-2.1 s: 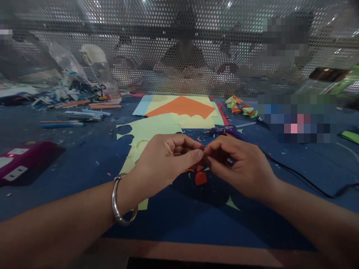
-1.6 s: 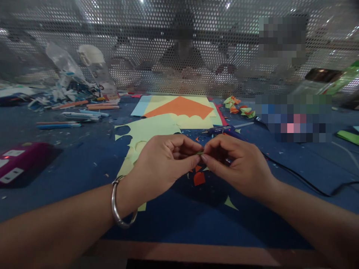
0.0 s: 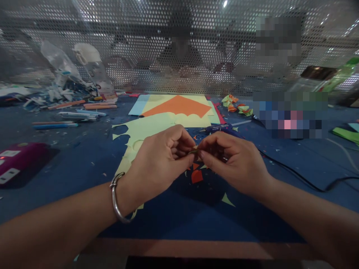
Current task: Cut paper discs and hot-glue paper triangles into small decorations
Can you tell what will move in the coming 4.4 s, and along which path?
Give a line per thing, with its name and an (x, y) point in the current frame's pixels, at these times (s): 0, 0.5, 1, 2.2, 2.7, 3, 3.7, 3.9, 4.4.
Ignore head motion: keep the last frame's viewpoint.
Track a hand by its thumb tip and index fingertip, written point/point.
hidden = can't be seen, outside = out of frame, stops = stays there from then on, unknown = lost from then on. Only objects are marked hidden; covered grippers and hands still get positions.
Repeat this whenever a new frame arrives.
small green paper piece: (194, 150) (193, 151) (199, 149) (198, 149) (196, 150) (197, 152) (203, 147) stops
small orange paper piece: (197, 176) (197, 176) (197, 176) (197, 176) (197, 176) (197, 176) (197, 176) (200, 180) (197, 153)
left hand: (198, 156)/(193, 151) (200, 157)/(194, 148) (203, 144)/(195, 147) (202, 146)/(197, 150) (205, 157)/(198, 145) (205, 158)/(201, 150) (196, 179)/(196, 176) (197, 179)/(199, 175) (189, 160)/(194, 161)
right hand: (202, 154)/(200, 154) (201, 152)/(202, 155) (202, 150)/(202, 152) (201, 150)/(203, 152) (199, 150)/(202, 154) (199, 154)/(204, 156) (207, 146)/(210, 149) stops

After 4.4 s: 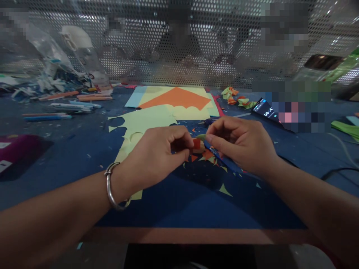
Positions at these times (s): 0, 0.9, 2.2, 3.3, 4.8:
small green paper piece: (203, 137) (201, 140) (199, 143) (195, 144) (197, 146)
small orange paper piece: (196, 143) (199, 135) stops
left hand: (187, 151)/(193, 152) (197, 138)/(193, 145) (197, 142)/(192, 129) (197, 143)/(192, 131) (198, 144)/(187, 130)
right hand: (206, 138)/(210, 141) (208, 141)/(208, 145) (205, 147)/(203, 145) (201, 143)/(202, 145) (204, 136)/(202, 146)

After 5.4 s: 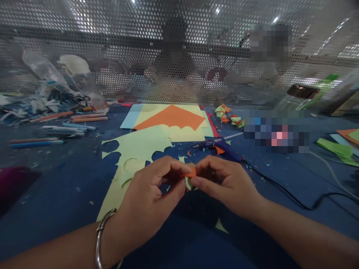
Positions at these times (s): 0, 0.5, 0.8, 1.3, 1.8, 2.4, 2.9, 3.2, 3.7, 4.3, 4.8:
small green paper piece: (189, 183) (184, 170) (181, 166) (178, 162) (179, 162) (180, 163) (180, 164) (180, 163) (179, 162) (178, 160) (182, 169)
small orange paper piece: (191, 172) (183, 161) (180, 157) (176, 154) (177, 154) (179, 154) (178, 154) (177, 153) (176, 153) (174, 151) (182, 160)
blue hot glue gun: (219, 144) (219, 144) (220, 143) (217, 135) (214, 135) (213, 135) (214, 135) (214, 134) (215, 133) (215, 132) (215, 145)
left hand: (187, 179)/(189, 177) (181, 169)/(181, 164) (177, 165)/(176, 162) (176, 161)/(173, 158) (176, 162)/(175, 158) (178, 163)/(175, 160) (177, 163)/(173, 160) (177, 164)/(173, 160) (176, 162)/(172, 157) (174, 160)/(167, 156) (185, 167)/(179, 161)
right hand: (190, 183)/(194, 180) (217, 151)/(224, 148) (217, 152)/(224, 148) (221, 148)/(229, 141) (224, 148)/(233, 145) (223, 149)/(234, 150) (226, 148)/(238, 153) (226, 148)/(238, 155) (227, 147)/(238, 154) (228, 146)/(238, 153) (217, 153)/(226, 153)

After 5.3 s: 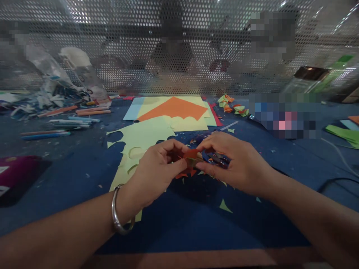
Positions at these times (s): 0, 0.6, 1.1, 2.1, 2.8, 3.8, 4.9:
small green paper piece: (192, 161) (192, 159) hidden hidden hidden hidden (198, 195)
small orange paper piece: (191, 154) (194, 156) (195, 157) (195, 163) hidden hidden (195, 194)
left hand: (196, 160)/(190, 155) (199, 165)/(194, 156) (196, 161)/(192, 161) (199, 164)/(197, 167) (192, 160)/(192, 160) (189, 148)/(186, 149) (200, 162)/(195, 158)
right hand: (199, 164)/(199, 155) (202, 160)/(201, 163) (201, 160)/(200, 165) (201, 159)/(203, 166) (207, 150)/(211, 157) (207, 151)/(204, 153) (201, 158)/(206, 160)

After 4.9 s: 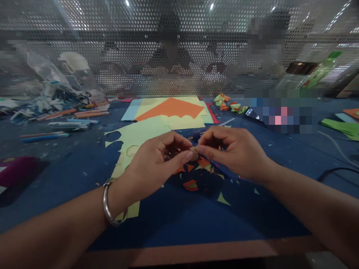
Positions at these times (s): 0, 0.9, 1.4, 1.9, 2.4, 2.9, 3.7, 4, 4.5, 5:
small green paper piece: (194, 186) (194, 186) (194, 186) (192, 181) (191, 175) (191, 168) (191, 154) hidden hidden hidden
small orange paper piece: (191, 185) (191, 185) (191, 185) (195, 186) (189, 174) (188, 163) (191, 151) (191, 151) (187, 153) (189, 154)
left hand: (195, 153)/(190, 150) (177, 134)/(173, 144) (182, 149)/(176, 151) (195, 185)/(188, 179) (186, 171)/(189, 173) (190, 161)/(187, 145) (198, 159)/(190, 154) (196, 156)/(190, 153) (190, 155)/(191, 154) (189, 157)/(188, 157)
right hand: (196, 149)/(201, 151) (224, 159)/(234, 161) (215, 167)/(227, 169) (221, 167)/(230, 169) (215, 162)/(226, 166) (196, 163)/(193, 162) (199, 154)/(198, 157) (199, 154)/(197, 157) (198, 155)/(197, 157) (195, 155)/(195, 158)

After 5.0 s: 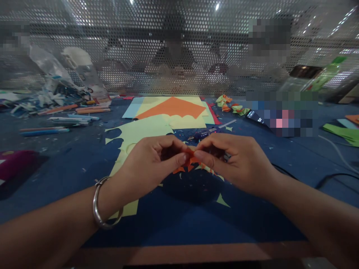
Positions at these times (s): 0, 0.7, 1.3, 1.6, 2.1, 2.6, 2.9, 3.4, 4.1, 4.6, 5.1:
small orange paper piece: (190, 154) (189, 152) (181, 155) (180, 155) (178, 156) (179, 156) (178, 156) (178, 156) (178, 156) (181, 141) (188, 145)
blue hot glue gun: (209, 133) (213, 133) (212, 121) (210, 120) (208, 121) (206, 122) (206, 123) (206, 123) (209, 121) (212, 132) (203, 135)
left hand: (190, 157)/(189, 157) (187, 152)/(183, 159) (180, 154)/(174, 162) (179, 154)/(172, 159) (175, 153)/(171, 157) (176, 154)/(172, 157) (178, 154)/(172, 158) (178, 153)/(172, 158) (178, 154)/(174, 157) (177, 143)/(176, 146) (183, 147)/(183, 150)
right hand: (196, 155)/(196, 158) (213, 141)/(223, 137) (219, 132)/(223, 124) (219, 134)/(220, 124) (219, 135)/(218, 125) (218, 136)/(216, 126) (218, 136)/(214, 127) (218, 136)/(214, 126) (218, 135)/(218, 127) (212, 137)/(219, 137) (196, 153)/(196, 152)

